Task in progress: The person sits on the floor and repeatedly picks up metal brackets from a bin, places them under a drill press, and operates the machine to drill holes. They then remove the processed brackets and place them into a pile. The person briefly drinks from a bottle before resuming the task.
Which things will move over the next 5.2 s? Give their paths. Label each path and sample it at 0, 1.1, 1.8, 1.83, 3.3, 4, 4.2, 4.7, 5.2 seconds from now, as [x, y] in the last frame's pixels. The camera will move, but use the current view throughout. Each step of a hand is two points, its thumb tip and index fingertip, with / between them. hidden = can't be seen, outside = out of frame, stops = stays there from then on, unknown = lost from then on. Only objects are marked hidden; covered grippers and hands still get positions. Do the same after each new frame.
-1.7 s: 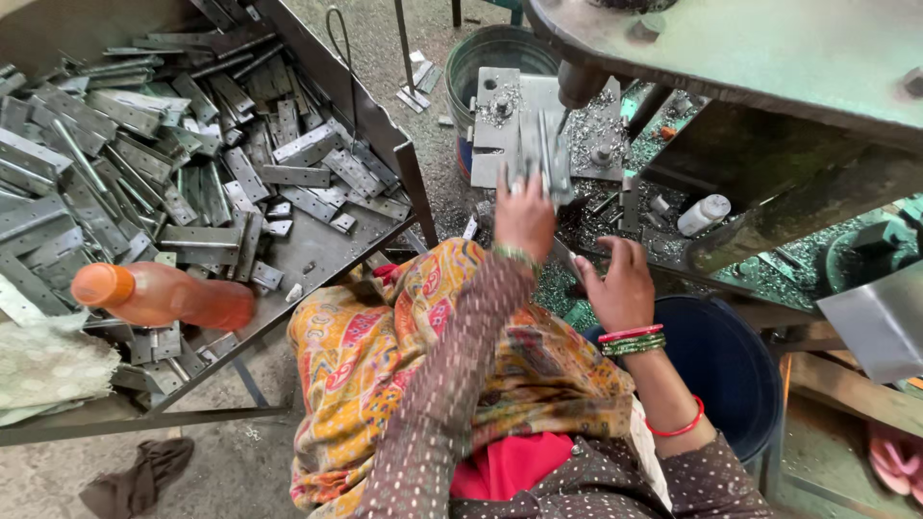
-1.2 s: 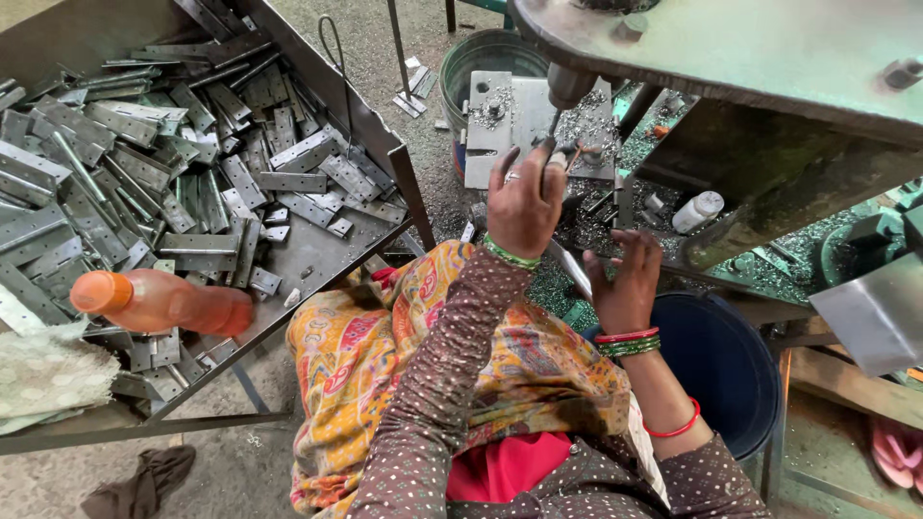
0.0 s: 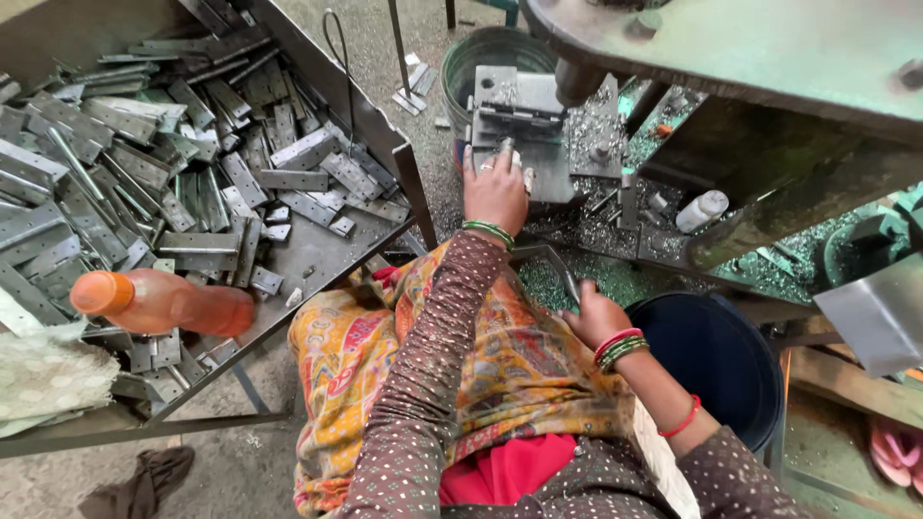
steel hinge bracket: [519, 124] [537, 150] [534, 134] [534, 136] [539, 109] stops
steel hinge bracket: [350, 176] [350, 176] [350, 176] [350, 176] [350, 176] [350, 176] [350, 176] [342, 154] [345, 168]
metal drill press lever: [567, 281] [568, 288] [562, 283] [563, 285] [583, 276] [591, 271] [592, 279] [594, 279] [599, 281]
left hand: [516, 181]/[509, 173] [539, 189]/[529, 187] [537, 181]/[529, 183] [537, 180]/[529, 181] [410, 211]/[395, 203] [381, 182]/[379, 177] [373, 192]/[368, 182] [372, 170]/[352, 153] [394, 186]/[358, 174]
right hand: [562, 308]/[585, 285] [562, 307]/[586, 296] [557, 313]/[576, 295] [557, 311]/[579, 293] [571, 305]/[606, 294] [577, 299]/[607, 294] [579, 303]/[610, 294] [581, 302]/[611, 299] [587, 307]/[618, 300]

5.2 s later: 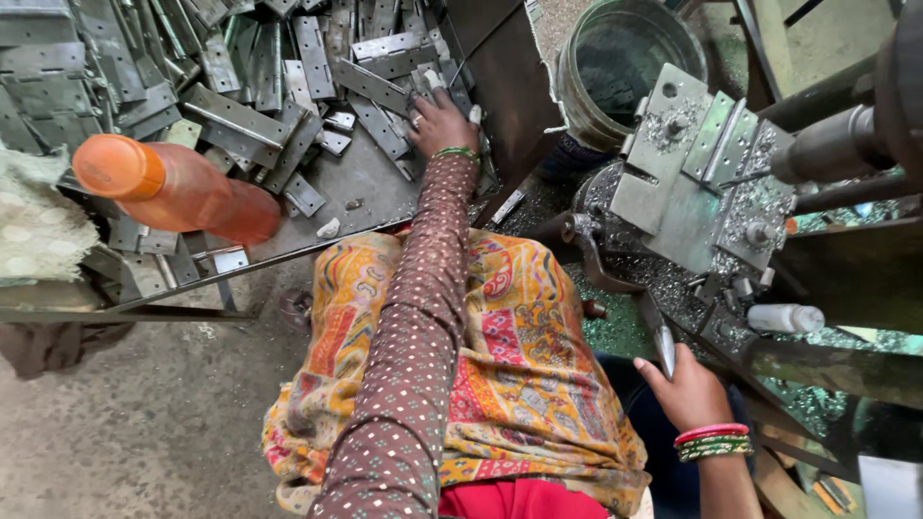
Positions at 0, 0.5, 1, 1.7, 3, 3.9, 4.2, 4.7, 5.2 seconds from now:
steel hinge bracket: [428, 87] [433, 88] [435, 118] [430, 112] [704, 181] [712, 200] [715, 201] [713, 189] [714, 165]
metal drill press lever: [660, 339] [656, 342] [656, 342] [660, 337] [653, 307] [641, 313] [626, 321] [643, 308] [638, 302]
left hand: [469, 128]/[434, 95] [437, 114]/[410, 73] [419, 152]/[410, 138] [410, 140]/[410, 112] [642, 207]/[668, 181] [659, 236]/[667, 202] [656, 232]/[657, 214] [666, 209]/[661, 199] [667, 205]/[664, 192]
right hand: [639, 362]/[670, 364] [634, 360]/[665, 363] [633, 359]/[663, 363] [642, 354]/[672, 356] [636, 344]/[662, 340] [617, 338]/[650, 333] [610, 346]/[631, 340] [623, 334]/[652, 331] [615, 333]/[644, 335]

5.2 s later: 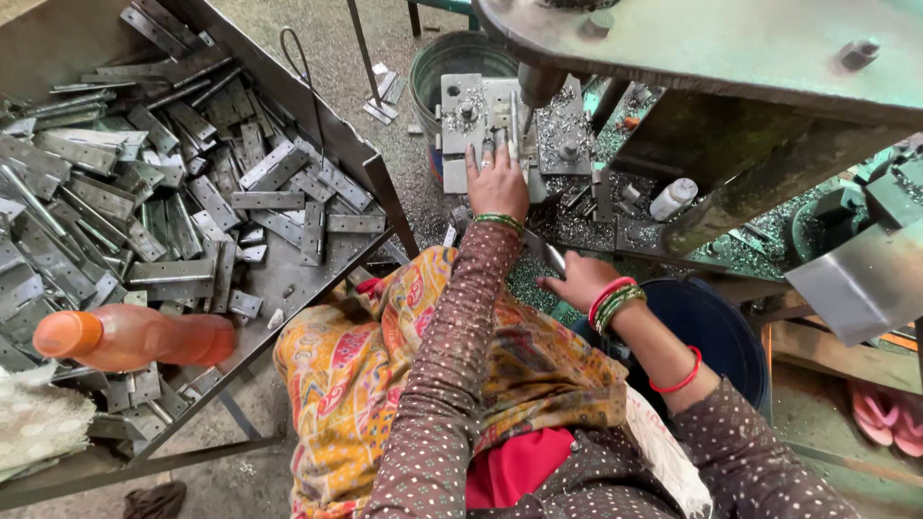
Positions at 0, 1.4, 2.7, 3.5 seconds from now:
steel hinge bracket: [509, 128] [533, 198] [517, 176] [508, 146]
metal drill press lever: [551, 255] [556, 266] [552, 301] [549, 285]
left hand: [513, 172]/[510, 164] [524, 230]/[522, 214] [516, 212]/[505, 191] [511, 196]/[505, 184]
right hand: [546, 289]/[574, 279] [561, 262]/[578, 249] [545, 309]/[564, 295] [543, 310]/[565, 291]

